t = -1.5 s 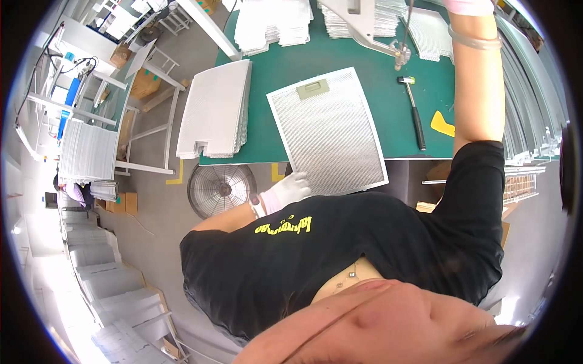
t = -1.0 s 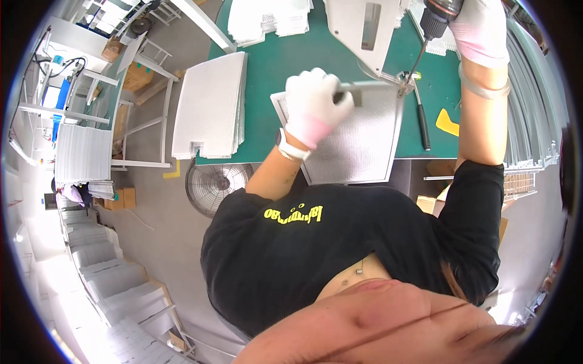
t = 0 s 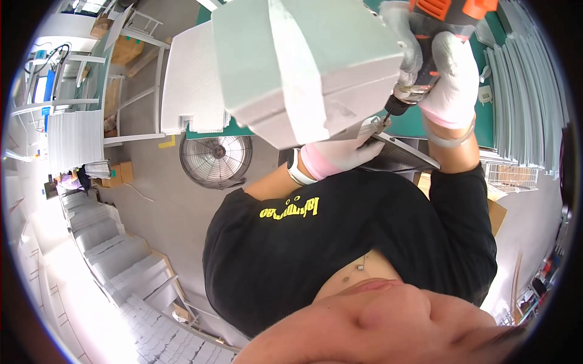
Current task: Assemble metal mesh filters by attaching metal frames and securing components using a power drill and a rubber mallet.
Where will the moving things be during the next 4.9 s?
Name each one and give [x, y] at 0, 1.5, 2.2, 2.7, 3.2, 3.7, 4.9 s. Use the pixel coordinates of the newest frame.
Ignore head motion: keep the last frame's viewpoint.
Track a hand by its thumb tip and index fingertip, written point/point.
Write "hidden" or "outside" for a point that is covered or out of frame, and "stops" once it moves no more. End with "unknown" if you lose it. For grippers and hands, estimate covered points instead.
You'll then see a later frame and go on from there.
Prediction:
framed metal mesh filter: [394, 157] [401, 144] hidden hidden hidden hidden hidden
notched fine mesh sheet: [191, 80] [191, 80] [196, 73] [181, 23] [337, 68] [330, 67] [330, 67]
notched metal mesh sheet: outside outside outside outside outside outside [326, 51]
left hand: [380, 144]/[385, 126] [392, 113]/[390, 90] [219, 113]/[192, 109] [190, 130]/[174, 105] [328, 73]/[312, 64] outside [306, 97]/[271, 73]
right hand: [448, 39]/[410, 14] [499, 74]/[516, 20] unknown

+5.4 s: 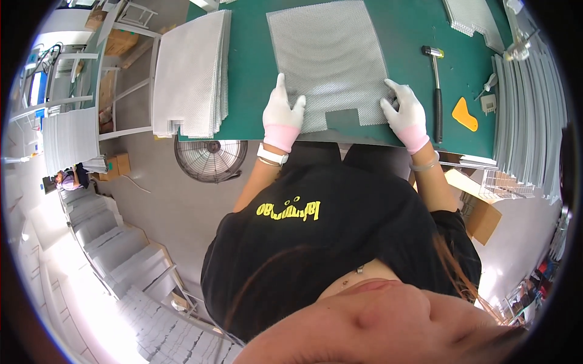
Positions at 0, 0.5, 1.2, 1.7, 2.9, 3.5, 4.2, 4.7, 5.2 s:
notched corrugated mesh sheet: hidden hidden outside outside [329, 56] [329, 59] stops
notched metal mesh sheet: hidden hidden outside outside hidden hidden outside outside [303, 38]
left hand: [305, 99]/[280, 76] [304, 97]/[282, 73] outside outside [309, 98]/[287, 70] [309, 100]/[289, 74] [275, 12]/outside [277, 79]/[260, 56] [254, 72]/[238, 50]
right hand: [385, 102]/[387, 82] [384, 100]/[387, 80] outside unknown

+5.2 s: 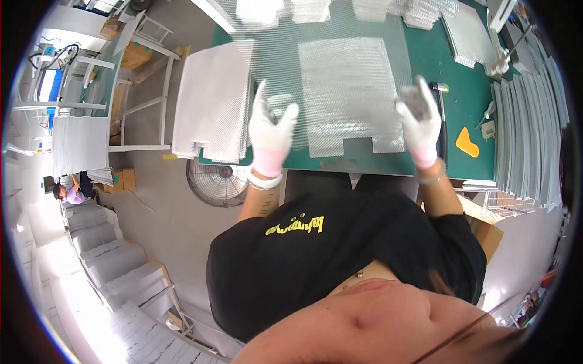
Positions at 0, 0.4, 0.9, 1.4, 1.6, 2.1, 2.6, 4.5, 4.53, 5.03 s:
notched metal mesh sheet: [332, 77] [349, 92] [348, 96] [352, 92] [363, 90] [363, 90] [363, 90] hidden hidden hidden
notched shiny mesh sheet: [468, 35] [468, 35] [468, 35] [468, 35] [486, 53] [477, 40] [438, 50] [359, 122] stops
left hand: [285, 105]/[267, 82] [319, 118]/[292, 94] [320, 122]/[302, 100] [317, 122]/[309, 99] [323, 115]/[313, 94] [314, 118]/[299, 93] [374, 108]/[373, 83] [329, 151]/[325, 115] [330, 155]/[326, 119] [334, 182]/[342, 183]
right hand: [397, 101]/[413, 74] [399, 130]/[399, 110] [391, 132]/[394, 113] [432, 80]/[436, 72] [460, 56]/[471, 58] [480, 26]/[490, 33] [398, 109]/[434, 80] [477, 124]/[489, 124] [476, 125]/[488, 124] [494, 134]/[496, 133]

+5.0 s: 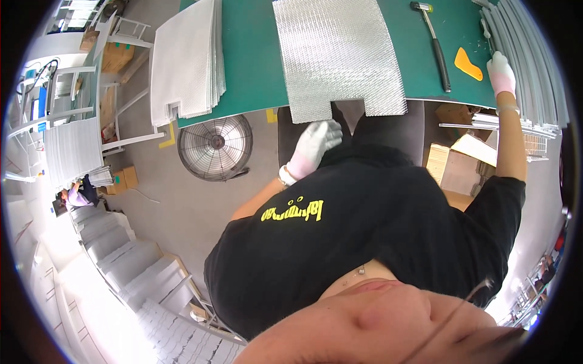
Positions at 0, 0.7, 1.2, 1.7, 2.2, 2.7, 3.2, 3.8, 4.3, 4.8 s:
notched shiny mesh sheet: [339, 55] [339, 62] [337, 63] [338, 64] [337, 63] [334, 62] [338, 60] [345, 69] [347, 63] [347, 37]
gray plastic latch: hidden [353, 126] [351, 129] [350, 126] [348, 119] [348, 123] [363, 113] [385, 120] [379, 109] [360, 75]
left hand: [323, 124]/[334, 125] [321, 113]/[333, 115] [320, 112]/[333, 116] [327, 116]/[336, 121] [334, 119]/[342, 122] [338, 118]/[347, 124] [351, 119]/[358, 109] [380, 104]/[381, 73] [372, 91]/[377, 65] [378, 165]/[383, 157]
right hand: [493, 63]/[494, 62] [357, 123]/[351, 123] [355, 129]/[353, 129] [356, 122]/[350, 122] [353, 117]/[349, 117] [374, 106]/[369, 114] [360, 116]/[346, 118] [392, 106]/[383, 107] [370, 104]/[360, 108] [453, 121]/[452, 124]

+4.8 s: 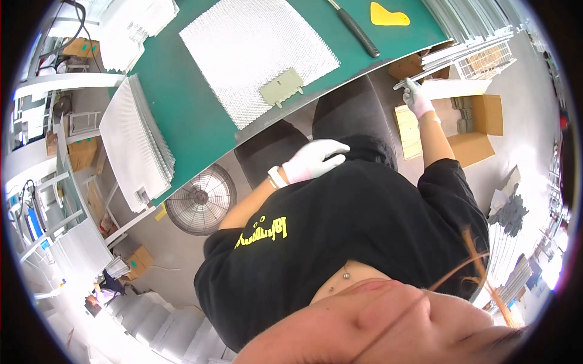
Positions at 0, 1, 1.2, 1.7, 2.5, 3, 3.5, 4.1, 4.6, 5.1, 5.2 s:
notched shiny mesh sheet: [258, 56] [258, 56] [258, 56] [258, 56] [236, 32] [233, 39] [231, 40] [229, 23] [102, 42] outside [160, 1]
gray plastic latch: [281, 87] [281, 87] [281, 87] [281, 87] [249, 66] [251, 70] [253, 74] [267, 79] [171, 110] [178, 41] [197, 49]
bendable metal frame strip: [437, 67] [291, 158] [299, 192] [370, 123] [357, 122] [362, 119] [357, 107] [371, 130] [271, 171] [239, 108] [244, 100]
left hand: [342, 161]/[346, 150] [143, 203]/[167, 189] [147, 201]/[173, 185] [284, 149]/[271, 122] [293, 38]/[302, 33] [303, 38]/[311, 36] [203, 113]/[193, 107] [210, 117]/[170, 103] [118, 173]/[117, 148] [135, 94]/[132, 98] [159, 95]/[156, 96]
right hand: [407, 76]/[407, 79] [469, 66]/[460, 66] [529, 78]/[528, 80] [326, 17]/[317, 29] [336, 79]/[327, 57] [325, 67]/[314, 49] [292, 35]/[296, 37] [328, 40]/[317, 35] [262, 3]/[306, 6] outside outside

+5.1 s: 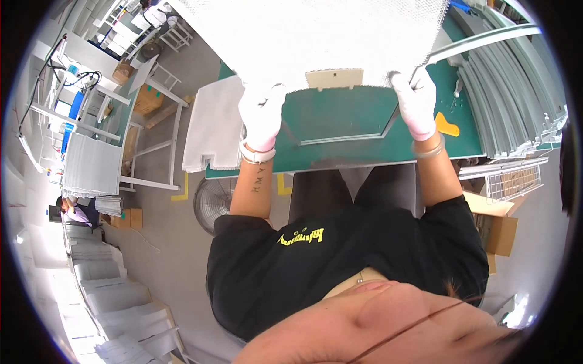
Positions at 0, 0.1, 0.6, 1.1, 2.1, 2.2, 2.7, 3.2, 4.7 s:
notched shiny mesh sheet: [323, 32] [323, 41] [337, 74] [342, 96] [351, 179] [352, 190] [352, 198] [350, 195] [341, 93]
gray plastic latch: [334, 78] [333, 90] [338, 122] [338, 134] [338, 126] [340, 133] [339, 140] [339, 137] [332, 121]
left hand: [282, 86]/[278, 87] [287, 99]/[284, 99] [275, 89]/[268, 89] [291, 118]/[287, 103] [301, 196]/[317, 188] [312, 188]/[326, 173] [312, 166]/[320, 152] [306, 162]/[313, 153] [273, 83]/[276, 76]
right hand: [390, 74]/[396, 78] [382, 84]/[385, 85] [400, 75]/[397, 64] [396, 95]/[394, 88] [429, 176]/[443, 179] [431, 212]/[445, 200] [436, 228]/[445, 208] [430, 221]/[444, 204] [416, 64]/[393, 43]

